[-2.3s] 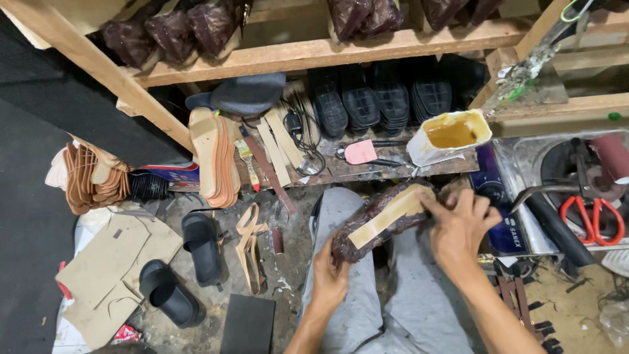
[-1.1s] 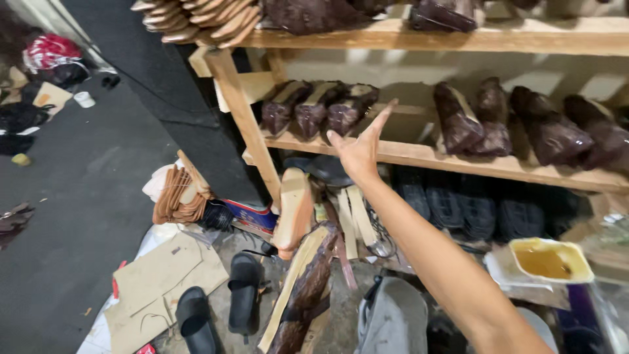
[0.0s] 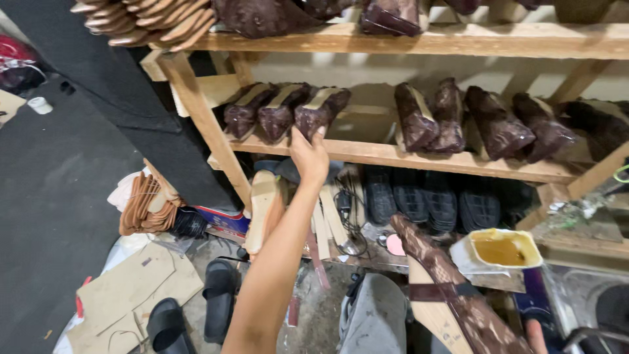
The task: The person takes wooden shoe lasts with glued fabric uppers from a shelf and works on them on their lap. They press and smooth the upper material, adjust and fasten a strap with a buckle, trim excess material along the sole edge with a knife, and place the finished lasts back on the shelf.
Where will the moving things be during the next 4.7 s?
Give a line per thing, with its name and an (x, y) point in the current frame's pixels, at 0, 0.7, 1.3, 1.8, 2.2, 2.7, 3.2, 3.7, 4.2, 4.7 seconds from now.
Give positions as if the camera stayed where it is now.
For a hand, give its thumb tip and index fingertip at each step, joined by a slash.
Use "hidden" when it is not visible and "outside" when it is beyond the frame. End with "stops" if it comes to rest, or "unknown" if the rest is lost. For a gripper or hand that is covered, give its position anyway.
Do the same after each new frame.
shoe last with brown upper and buckled strap: (457, 295) (478, 326) (462, 342) (471, 338) (471, 338) (460, 324) (459, 321) (451, 316) (461, 323) (462, 317)
beige cardboard strip: hidden hidden hidden (315, 216) (476, 347) (479, 314) (454, 320) (445, 315) (456, 318) (460, 314)
black-handled cobbler's hammer: (599, 342) (599, 342) (599, 342) (599, 342) (599, 342) (599, 342) (599, 342) outside outside outside
left hand: (321, 126)/(306, 120) (401, 306)/(406, 282) (413, 334)/(432, 299) (323, 227)/(313, 221) outside/(421, 333) (389, 294)/(397, 284) (388, 291)/(399, 285) (399, 300)/(392, 280) (409, 298)/(400, 280) (413, 294)/(404, 275)
right hand: (485, 329)/(526, 302) outside outside outside (507, 351)/(569, 309) (526, 330)/(557, 306) (496, 328)/(526, 303) outside outside outside

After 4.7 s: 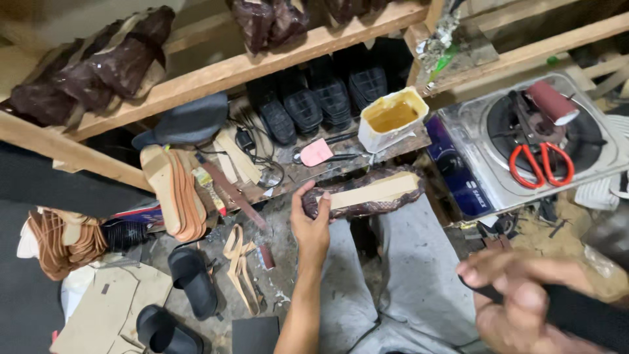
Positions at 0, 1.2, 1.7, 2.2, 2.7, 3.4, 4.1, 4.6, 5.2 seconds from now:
shoe last with brown upper and buckled strap: (364, 195) (359, 189) (358, 187) (358, 186) (349, 190) (343, 193) (337, 197) (346, 205) (345, 203)
beige cardboard strip: (371, 192) (366, 186) (357, 186) (359, 185) (357, 189) (356, 195) (352, 201) stops
black-handled cobbler's hammer: (560, 307) (455, 193) (380, 206) (415, 234) (489, 159) (520, 151) (527, 167) stops
left hand: (327, 195)/(314, 183) (320, 191)/(314, 179) (296, 187)/(311, 186) (296, 186)/(312, 180) (311, 194)/(307, 185) (321, 207)/(304, 192) (336, 233)/(310, 205) (348, 240)/(320, 213) (347, 240)/(319, 214)
right hand: (489, 264)/(477, 269) (440, 206)/(460, 192) (375, 230)/(380, 221) (383, 232)/(378, 232) (480, 170)/(517, 139) (509, 161)/(539, 132) (417, 115)/(400, 114) (417, 208)/(389, 178) (393, 231)/(358, 208)

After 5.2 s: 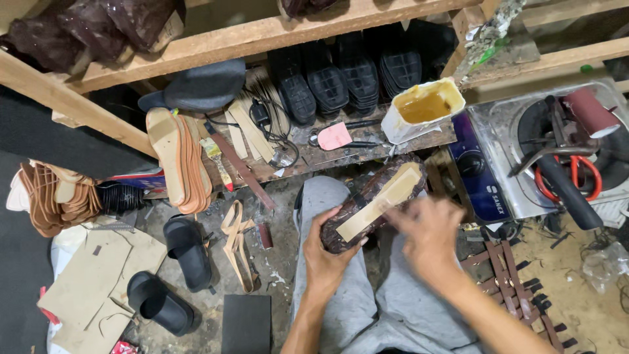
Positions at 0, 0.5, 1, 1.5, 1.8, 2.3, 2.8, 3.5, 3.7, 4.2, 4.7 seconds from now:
right hand: (414, 236)/(382, 208) (466, 134)/(443, 113) (464, 148)/(433, 142) (400, 260)/(366, 227) (411, 253)/(378, 218) (387, 264)/(355, 238) (434, 214)/(403, 188) (427, 188)/(409, 170) (397, 227)/(379, 208) (433, 194)/(407, 177) (420, 197)/(397, 180)

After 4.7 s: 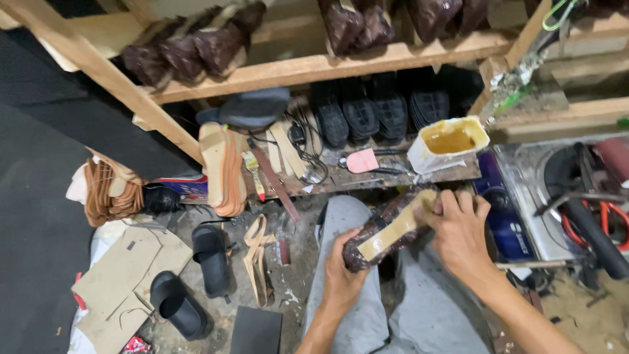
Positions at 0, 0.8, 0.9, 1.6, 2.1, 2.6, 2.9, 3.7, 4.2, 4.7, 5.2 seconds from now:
shoe last with brown upper and buckled strap: (391, 228) (261, 22) (264, 17) (270, 20) (292, 10) (268, 14) (266, 15) (265, 23) (263, 28) stops
shoe last with glossy brown upper: (342, 25) (342, 25) (342, 25) (342, 25) (342, 25) (342, 25) (342, 25) (342, 25) (342, 25) outside (315, 19)
beige cardboard strip: (395, 230) (265, 11) (268, 6) (270, 8) (295, 10) (267, 3) (267, 3) (264, 10) stops
left hand: (376, 261)/(359, 232) (268, 39)/(234, 28) (273, 30)/(240, 22) (276, 44)/(230, 30) (300, 66)/(259, 13) (270, 32)/(251, 40) (265, 30)/(247, 41) (261, 42)/(243, 50) (295, 69)/(262, 45) (341, 36)/outside (315, 91)/(277, 77)
right hand: (441, 224)/(420, 206) (453, 215)/(460, 205) (453, 212)/(456, 213) (452, 202)/(451, 227) (448, 216)/(462, 198) unknown

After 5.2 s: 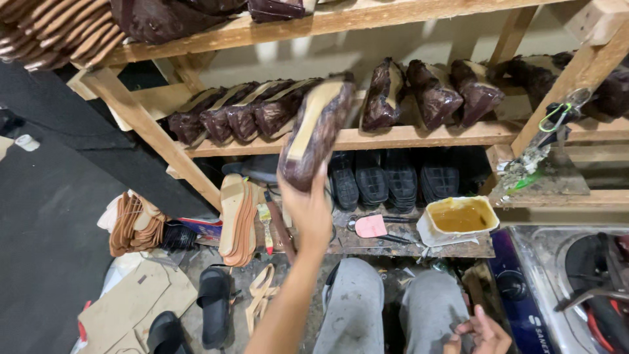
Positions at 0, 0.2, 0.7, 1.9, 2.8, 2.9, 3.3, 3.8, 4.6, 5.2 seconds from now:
shoe last with glossy brown upper: (316, 133) (342, 213) outside (322, 305) (335, 303) (350, 319) (391, 348) (391, 348) (391, 348) (372, 339)
left hand: (324, 169)/(292, 154) (335, 270)/(308, 246) (371, 346)/(366, 312) (311, 292)/(293, 271) (325, 290)/(314, 266) (331, 291)/(328, 266) (383, 306)/(377, 279) (336, 247)/(336, 230) (369, 300)/(364, 277) (374, 333)/(363, 291)
right hand: (456, 321)/(484, 301) (450, 317)/(492, 289) (401, 341)/(446, 285) (372, 321)/(350, 298) outside/(370, 335) (425, 345)/(410, 316) (461, 328)/(474, 300) (453, 327)/(470, 302) (457, 333)/(479, 312) (459, 331)/(482, 307)

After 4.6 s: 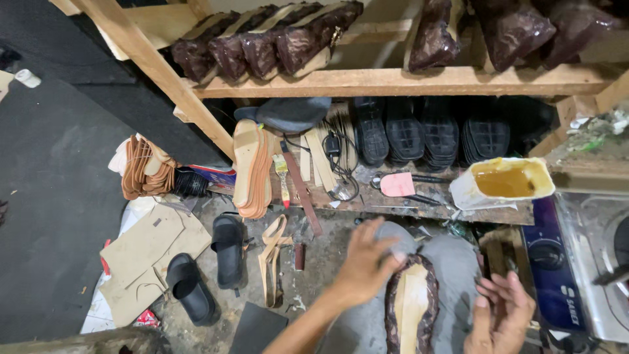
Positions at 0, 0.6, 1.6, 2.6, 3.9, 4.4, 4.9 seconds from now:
shoe last with glossy brown upper: (413, 306) (401, 301) (383, 255) (390, 271) (381, 265) stops
left hand: (394, 259)/(390, 236) (407, 297)/(394, 253) (393, 248)/(378, 200) (381, 262)/(401, 222) (367, 228)/(380, 215) (387, 238)/(386, 222) (388, 232)/(387, 216)
right hand: (485, 297)/(514, 279) (491, 297)/(521, 275) (470, 279)/(495, 247) (399, 268)/(460, 218) (412, 219)/(404, 170) (409, 230)/(395, 173) (405, 228)/(435, 160)

